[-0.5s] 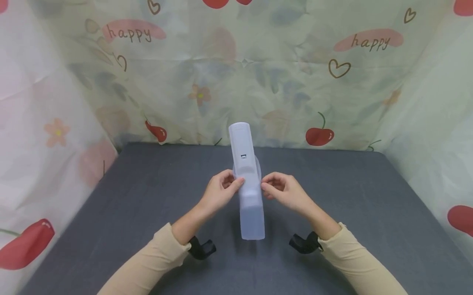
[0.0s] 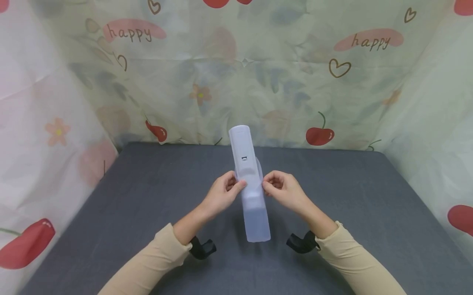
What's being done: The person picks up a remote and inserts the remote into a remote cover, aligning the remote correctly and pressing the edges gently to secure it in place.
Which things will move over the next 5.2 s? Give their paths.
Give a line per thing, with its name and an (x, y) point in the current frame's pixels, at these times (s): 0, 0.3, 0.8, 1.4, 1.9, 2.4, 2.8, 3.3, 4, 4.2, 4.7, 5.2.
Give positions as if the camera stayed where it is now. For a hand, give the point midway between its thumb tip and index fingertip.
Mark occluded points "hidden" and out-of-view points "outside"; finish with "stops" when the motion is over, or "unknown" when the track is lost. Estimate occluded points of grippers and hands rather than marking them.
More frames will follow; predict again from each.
white remote control: (247, 170) (248, 171) (250, 174) (255, 177) (260, 174) (259, 173) (258, 174) (257, 176) (255, 174) (253, 177) (246, 170) (248, 171)
left hand: (245, 180) (246, 181) (248, 185) (249, 188) (246, 183) (245, 183) (245, 182) (244, 182) (246, 179) (250, 184) (245, 177) (246, 176)
right hand: (262, 183) (262, 182) (263, 182) (260, 175) (263, 174) (261, 172) (259, 173) (258, 175) (258, 174) (257, 176) (260, 183) (260, 185)

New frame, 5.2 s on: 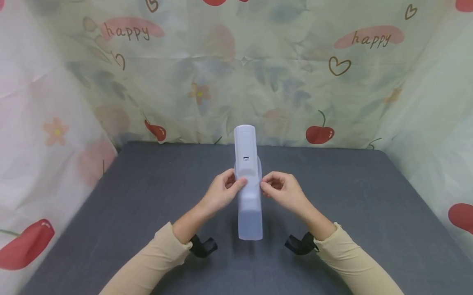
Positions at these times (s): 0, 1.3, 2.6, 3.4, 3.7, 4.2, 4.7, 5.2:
white remote control: (248, 170) (253, 175) (258, 175) (260, 176) (257, 177) (248, 171) (249, 171) (251, 174)
translucent silicone remote cover: (249, 198) (252, 201) (256, 202) (258, 204) (255, 205) (250, 197) (253, 198) (255, 201)
left hand: (246, 176) (250, 182) (246, 182) (249, 180) (253, 183) (246, 179) (248, 178) (248, 184)
right hand: (260, 184) (258, 171) (260, 172) (261, 173) (260, 174) (265, 175) (262, 184) (263, 184)

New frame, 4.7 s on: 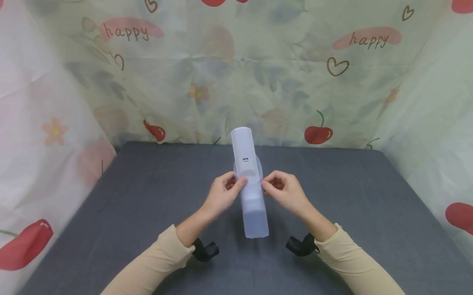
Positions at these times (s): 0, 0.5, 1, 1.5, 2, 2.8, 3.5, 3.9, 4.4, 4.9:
white remote control: (248, 170) (250, 174) (250, 176) (250, 175) (251, 173) (259, 167) (256, 174) (257, 175) (256, 173) (246, 166)
translucent silicone remote cover: (252, 197) (254, 201) (254, 203) (254, 201) (253, 200) (257, 193) (253, 198) (253, 198) (254, 196) (247, 190)
right hand: (261, 183) (262, 184) (263, 183) (261, 180) (259, 175) (264, 169) (260, 176) (261, 177) (262, 175) (259, 184)

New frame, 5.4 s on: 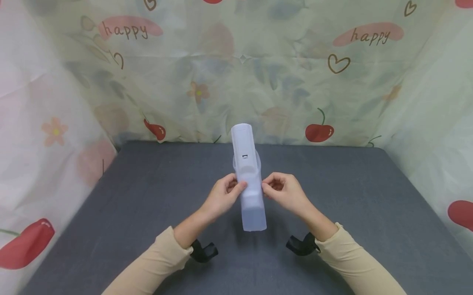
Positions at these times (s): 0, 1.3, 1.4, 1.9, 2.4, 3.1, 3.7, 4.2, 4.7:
white remote control: (247, 166) (253, 168) (254, 169) (257, 174) (261, 165) (260, 170) (257, 172) (250, 164) (251, 166)
left hand: (247, 179) (250, 183) (250, 184) (253, 188) (247, 185) (245, 184) (253, 185) (247, 178) (249, 180)
right hand: (261, 186) (264, 176) (264, 172) (260, 169) (265, 163) (262, 167) (261, 168) (260, 184) (262, 185)

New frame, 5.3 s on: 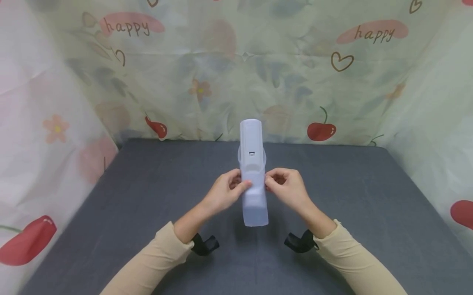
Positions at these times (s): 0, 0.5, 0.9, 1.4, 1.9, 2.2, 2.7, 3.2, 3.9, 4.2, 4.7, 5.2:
white remote control: (253, 164) (254, 164) (257, 167) (260, 166) (258, 169) (261, 164) (258, 169) (257, 188) (252, 194) (256, 196) stops
right hand: (265, 179) (263, 162) (262, 163) (263, 162) (262, 164) (266, 161) (262, 170) (263, 183) (265, 176) (261, 171) (261, 171) (266, 175)

